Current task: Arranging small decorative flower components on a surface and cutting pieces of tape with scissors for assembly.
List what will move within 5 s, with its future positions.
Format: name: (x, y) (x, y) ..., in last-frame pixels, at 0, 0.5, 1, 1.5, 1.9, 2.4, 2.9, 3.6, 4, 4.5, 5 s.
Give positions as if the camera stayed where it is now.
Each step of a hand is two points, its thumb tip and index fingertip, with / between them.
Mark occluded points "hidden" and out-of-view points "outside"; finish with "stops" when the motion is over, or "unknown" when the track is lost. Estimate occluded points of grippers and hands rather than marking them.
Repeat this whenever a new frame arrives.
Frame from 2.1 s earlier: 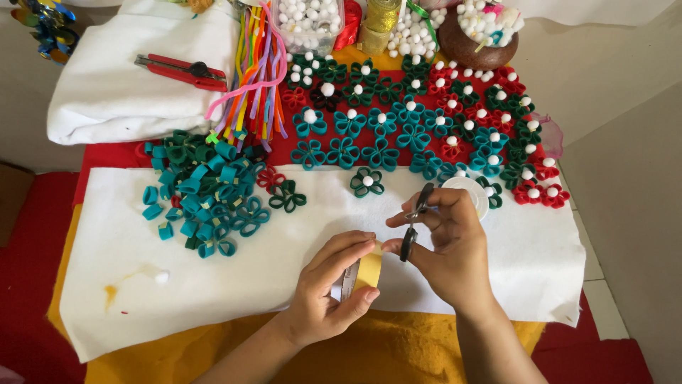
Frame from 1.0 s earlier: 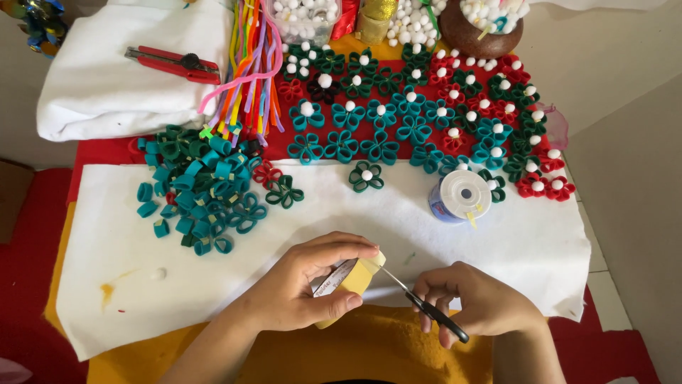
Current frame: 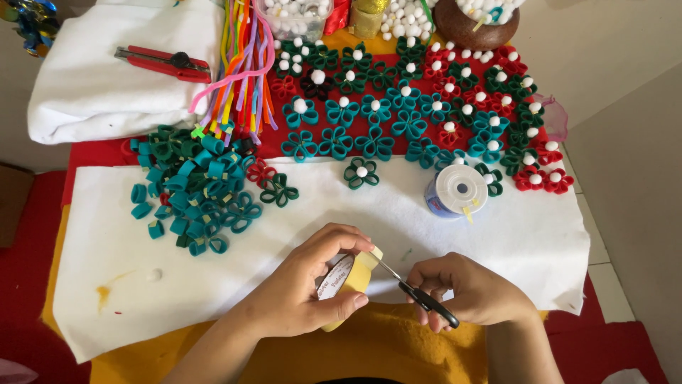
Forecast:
black-handled scissors: (410, 289) (409, 284) (416, 296) (407, 305) (409, 304) (407, 302) (407, 300) (420, 289) (412, 268) (412, 272) (417, 286)
roll of yellow tape: (344, 285) (348, 285) (343, 287) (348, 291) (350, 291) (350, 290) (349, 290) (340, 302) (316, 243) stops
left hand: (365, 295)/(372, 253) (367, 296)/(375, 245) (361, 295)/(350, 265) (369, 305)/(374, 271) (372, 311)/(377, 275) (371, 311)/(376, 274) (370, 311)/(374, 273) (361, 331)/(361, 285) (371, 284)/(358, 243) (377, 258)/(372, 268) (445, 201)/(438, 208)
right hand: (421, 327)/(415, 310) (425, 315)/(411, 304) (443, 328)/(411, 311) (434, 332)/(400, 318) (432, 332)/(401, 319) (427, 332)/(406, 321) (411, 335)/(409, 321) (426, 314)/(424, 310) (427, 285)/(423, 261) (420, 289)/(421, 262) (423, 300)/(422, 285)

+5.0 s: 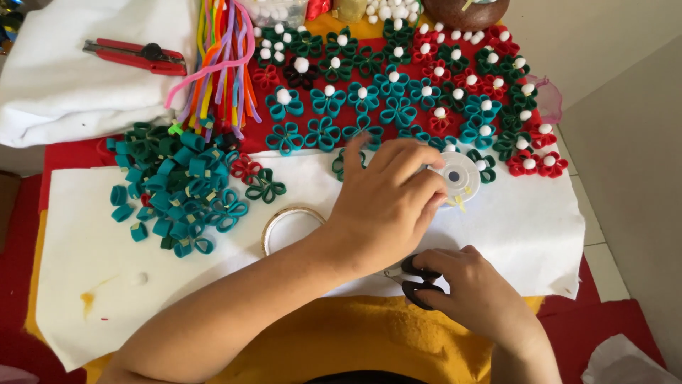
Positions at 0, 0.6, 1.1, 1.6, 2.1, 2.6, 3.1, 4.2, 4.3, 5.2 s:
small yellow tape piece: (387, 243) (406, 224) (399, 233) (402, 232) (402, 232) stops
left hand: (433, 189)/(426, 198) (392, 222)/(385, 236) (388, 230)/(381, 243) (391, 230)/(384, 243) (390, 229)/(384, 245) (389, 230)/(383, 243) stops
right hand: (416, 290)/(415, 275) (434, 322)/(404, 284) (421, 310)/(395, 289) (421, 308)/(398, 289) (423, 312)/(399, 293) stops

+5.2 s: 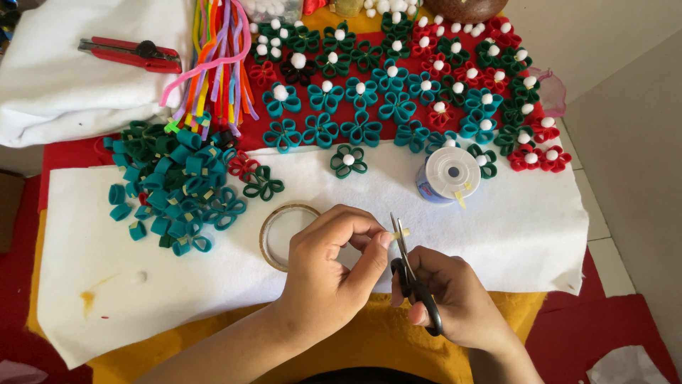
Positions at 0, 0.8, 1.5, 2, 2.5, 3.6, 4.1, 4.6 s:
black-handled scissors: (408, 271) (411, 272) (413, 272) (413, 273) (411, 276) (411, 269) (409, 235) (398, 250)
small yellow tape piece: (395, 235) (397, 234) (399, 235) (398, 236) (398, 239) (396, 235) (385, 235) (368, 239)
small yellow tape piece: hidden hidden hidden hidden hidden hidden (392, 219) (379, 233)
left hand: (385, 234)/(378, 245) (386, 235)/(381, 243) (388, 236)/(383, 247) (387, 235)/(382, 245) (386, 236)/(382, 246) (388, 236)/(385, 245) (376, 233)/(378, 241) (361, 236)/(362, 248)
right hand: (418, 312)/(399, 295) (419, 312)/(401, 293) (419, 313)/(402, 294) (419, 313)/(402, 296) (423, 319)/(401, 295) (415, 311)/(405, 292) (408, 261)/(421, 239) (408, 276)/(421, 256)

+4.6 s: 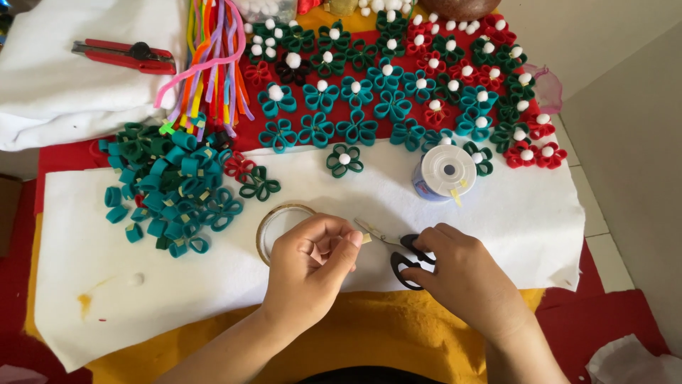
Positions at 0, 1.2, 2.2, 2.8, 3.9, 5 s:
small yellow tape piece: (365, 239) (352, 264) (351, 271) (351, 271) (390, 278) (438, 195)
small yellow tape piece: (376, 233) (364, 238) (471, 179) (464, 179) (467, 184) (467, 184)
left hand: (358, 236)/(359, 248) (346, 259)/(353, 279) (341, 267)/(359, 281) (342, 266)/(362, 281) (371, 283)/(359, 294) (357, 290)/(358, 296)
right hand: (406, 276)/(419, 255) (371, 236)/(366, 238) (479, 173)/(475, 175) (492, 174)/(472, 177) (398, 275)/(396, 274) (446, 192)/(445, 193)

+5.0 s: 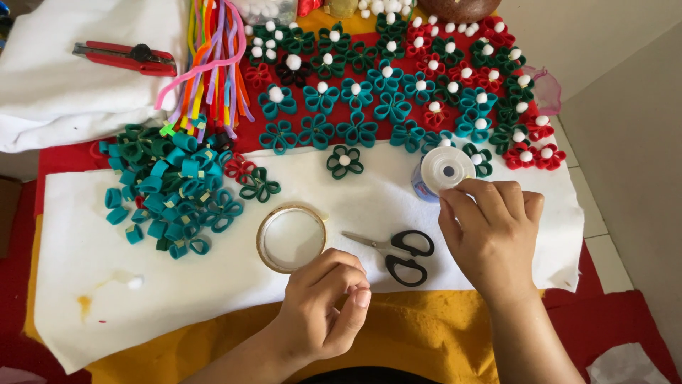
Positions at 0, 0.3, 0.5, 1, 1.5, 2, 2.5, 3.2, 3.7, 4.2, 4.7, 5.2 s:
black-handled scissors: (388, 249) (388, 249) (388, 249) (388, 249) (388, 249) (388, 249) (388, 249) (413, 276) (391, 288) stops
narrow yellow tape strip: (455, 198) (455, 198) (455, 198) (455, 198) (465, 196) (407, 282) (382, 256) (356, 239) (380, 253) (385, 256) stops
left hand: (361, 289)/(361, 295) (358, 289)/(362, 292) (360, 291)/(363, 291) (399, 315)/(383, 317) (418, 329)/(403, 320) (400, 288)/(399, 276) (375, 260)/(374, 261) (348, 244)/(341, 258) (368, 256)/(356, 273) (373, 258)/(364, 273) (372, 258)/(362, 275) (373, 258)/(366, 272)
right hand: (448, 191)/(447, 193) (445, 194)/(446, 190) (428, 212)/(446, 191) (456, 212)/(473, 202) (477, 205)/(475, 205) (415, 282)/(413, 283) (414, 266)/(418, 255) (392, 307)/(414, 278) (390, 335)/(377, 300) (389, 332)/(380, 299) (389, 332)/(379, 298) (394, 333)/(369, 290)

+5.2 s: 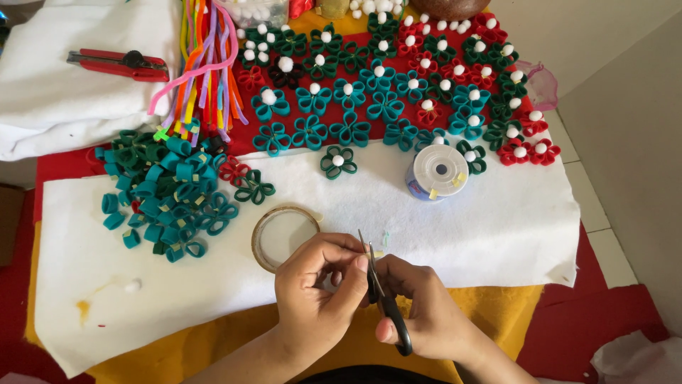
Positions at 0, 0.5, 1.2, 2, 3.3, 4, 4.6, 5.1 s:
black-handled scissors: (376, 286) (377, 281) (378, 274) (371, 238) (370, 252) (370, 260) (377, 263) (377, 260)
narrow yellow tape strip: (377, 254) (377, 250) (368, 242) (362, 212) (385, 228) (451, 190) (439, 195) (439, 197)
left hand: (362, 257)/(356, 270) (364, 256)/(355, 272) (358, 255)/(355, 262) (392, 288)/(396, 267) (381, 290)/(386, 293) (366, 277)/(378, 302) (371, 278)/(380, 304) (367, 276)/(390, 287)
right hand: (382, 331)/(361, 289) (380, 328)/(369, 294) (355, 316)/(382, 284) (389, 275)/(396, 264) (390, 230)/(391, 237) (456, 190)/(459, 188) (446, 199)/(443, 193) (447, 244)/(453, 236)

